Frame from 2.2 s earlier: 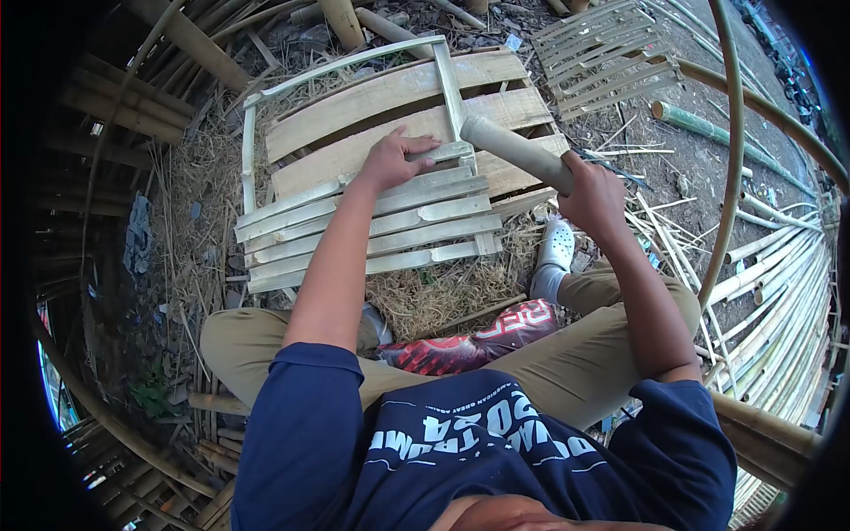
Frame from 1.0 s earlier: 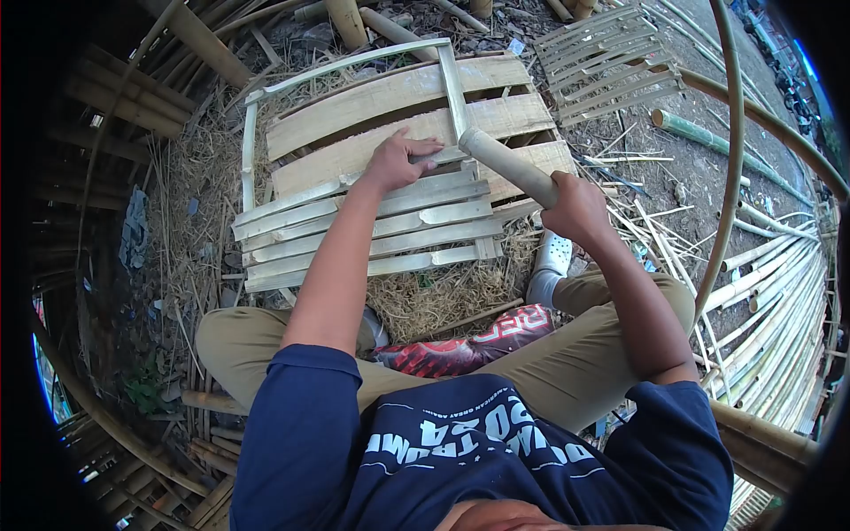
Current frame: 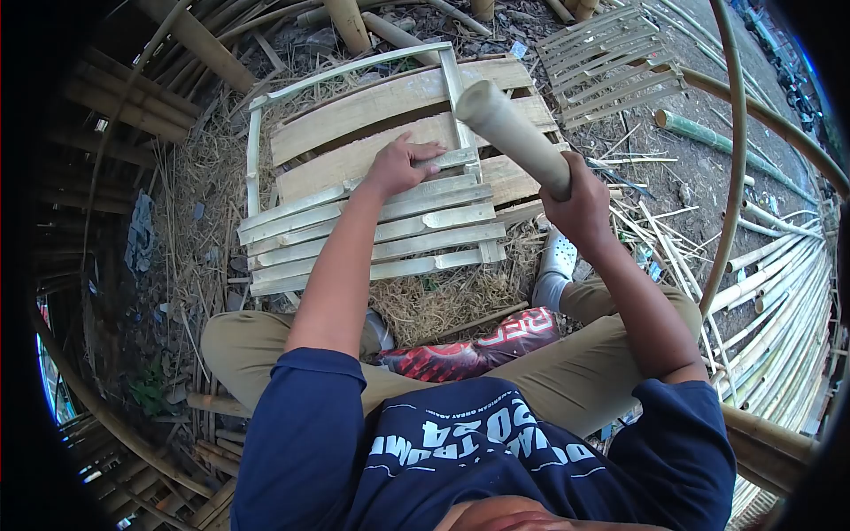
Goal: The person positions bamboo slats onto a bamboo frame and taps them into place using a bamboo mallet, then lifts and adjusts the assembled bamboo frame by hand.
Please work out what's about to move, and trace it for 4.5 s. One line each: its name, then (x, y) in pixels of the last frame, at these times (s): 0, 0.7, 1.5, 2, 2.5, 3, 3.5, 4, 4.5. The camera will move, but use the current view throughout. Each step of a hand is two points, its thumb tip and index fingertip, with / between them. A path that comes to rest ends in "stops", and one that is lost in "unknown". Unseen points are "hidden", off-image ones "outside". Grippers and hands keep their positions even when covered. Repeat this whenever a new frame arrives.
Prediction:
short thick bamboo mallet: (523, 143) (530, 159) (527, 175) (524, 181) (520, 176) (535, 147) (513, 204) (499, 199) (511, 188)
right hand: (549, 185)/(555, 164) (551, 187)/(563, 159) (565, 202)/(565, 182) (561, 215)/(559, 190) (560, 210)/(557, 188) (560, 192)/(571, 168) (521, 245)/(536, 238) (502, 237)/(521, 237) (524, 224)/(541, 219)

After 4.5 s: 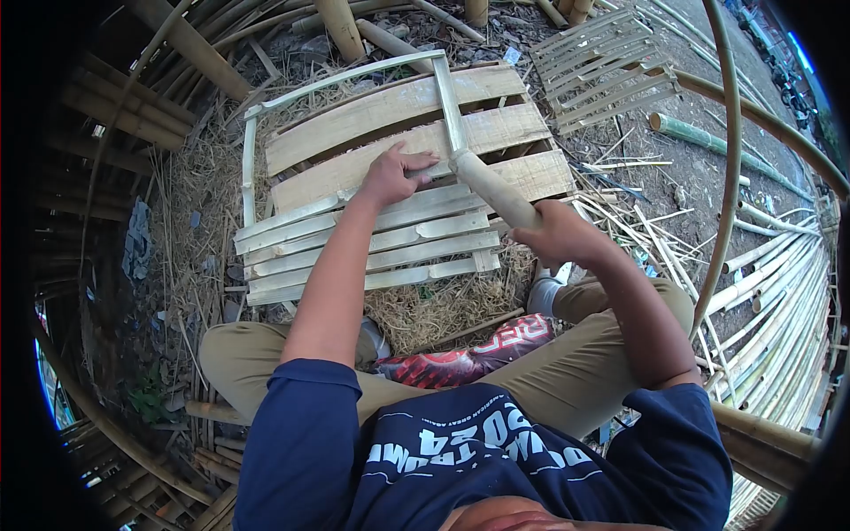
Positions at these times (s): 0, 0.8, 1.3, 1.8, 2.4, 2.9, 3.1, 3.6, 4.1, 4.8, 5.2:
short thick bamboo mallet: (503, 198) (507, 176) (526, 136) (508, 178) (508, 170) (509, 175) (505, 181) (509, 177) (502, 216) (512, 196) (503, 163)
right hand: (517, 233)/(534, 227) (536, 207)/(548, 186) (530, 182)/(551, 166) (537, 206)/(549, 186) (536, 200)/(546, 180) (536, 202)/(549, 187) (534, 202)/(547, 189) (535, 208)/(548, 193) (541, 208)/(536, 186) (538, 167)/(532, 151) (539, 149)/(538, 134)

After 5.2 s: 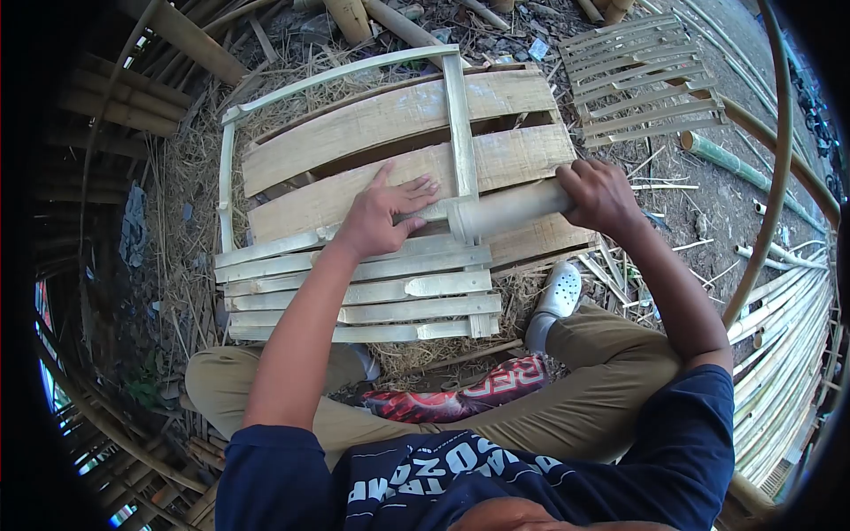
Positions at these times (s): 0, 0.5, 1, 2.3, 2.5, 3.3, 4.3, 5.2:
short thick bamboo mallet: (519, 207) (519, 216) (533, 220) (534, 224) (532, 172) (535, 142) (529, 235) (529, 220)
right hand: (565, 194)/(567, 176) (563, 191)/(562, 173) (571, 185)/(572, 168) (574, 195)/(573, 184) (576, 180)/(576, 162) (573, 165)/(581, 151) (558, 270)/(576, 250) (561, 261)/(575, 236)

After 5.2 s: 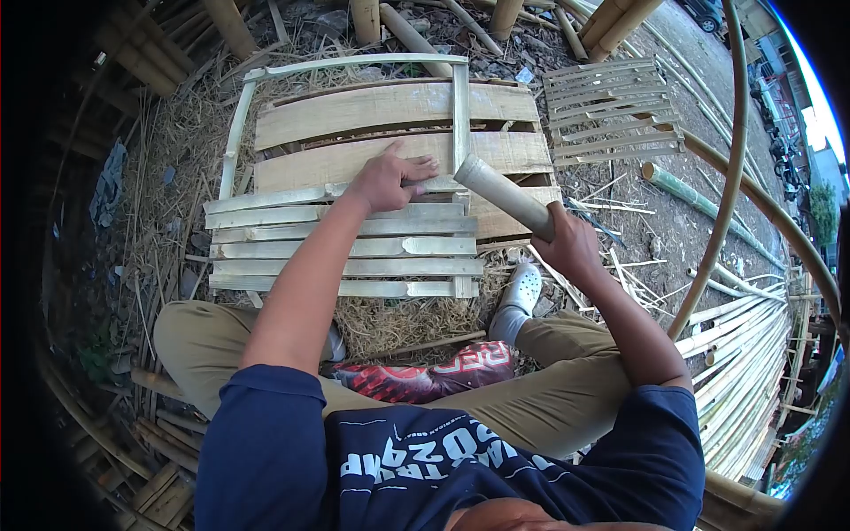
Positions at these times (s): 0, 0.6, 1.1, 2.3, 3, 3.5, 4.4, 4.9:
short thick bamboo mallet: (511, 200) (518, 187) (510, 214) (514, 197) (530, 196) (518, 207) (521, 190) (518, 200)
right hand: (536, 236)/(549, 216) (539, 231)/(554, 208) (540, 240)/(550, 219) (547, 218)/(555, 203) (547, 220)/(563, 196) (549, 227)/(555, 204) (554, 208)/(559, 191) (554, 217)/(556, 193)

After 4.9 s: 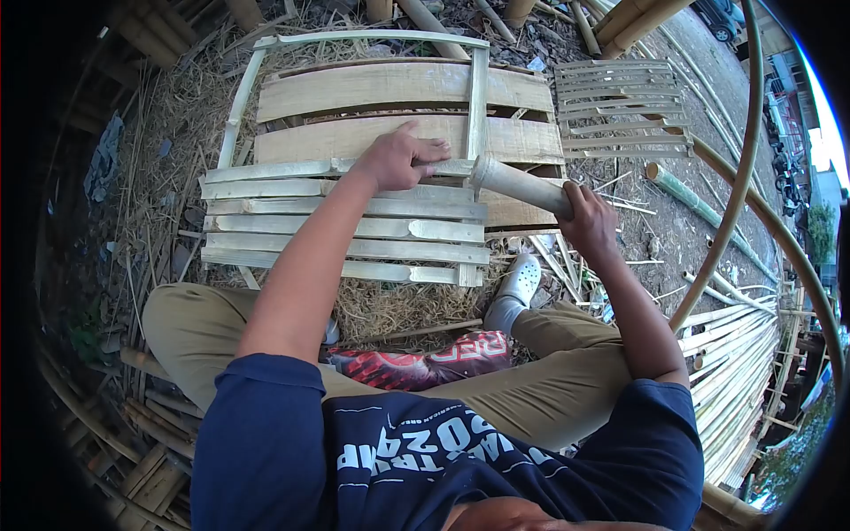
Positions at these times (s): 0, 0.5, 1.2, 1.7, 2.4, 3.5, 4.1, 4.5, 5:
right hand: (565, 210)/(569, 187) (570, 200)/(574, 185) (562, 198)/(562, 179) (560, 207)/(563, 183) (566, 203)/(568, 182) (572, 192)/(575, 173) (570, 198)/(564, 177) stops

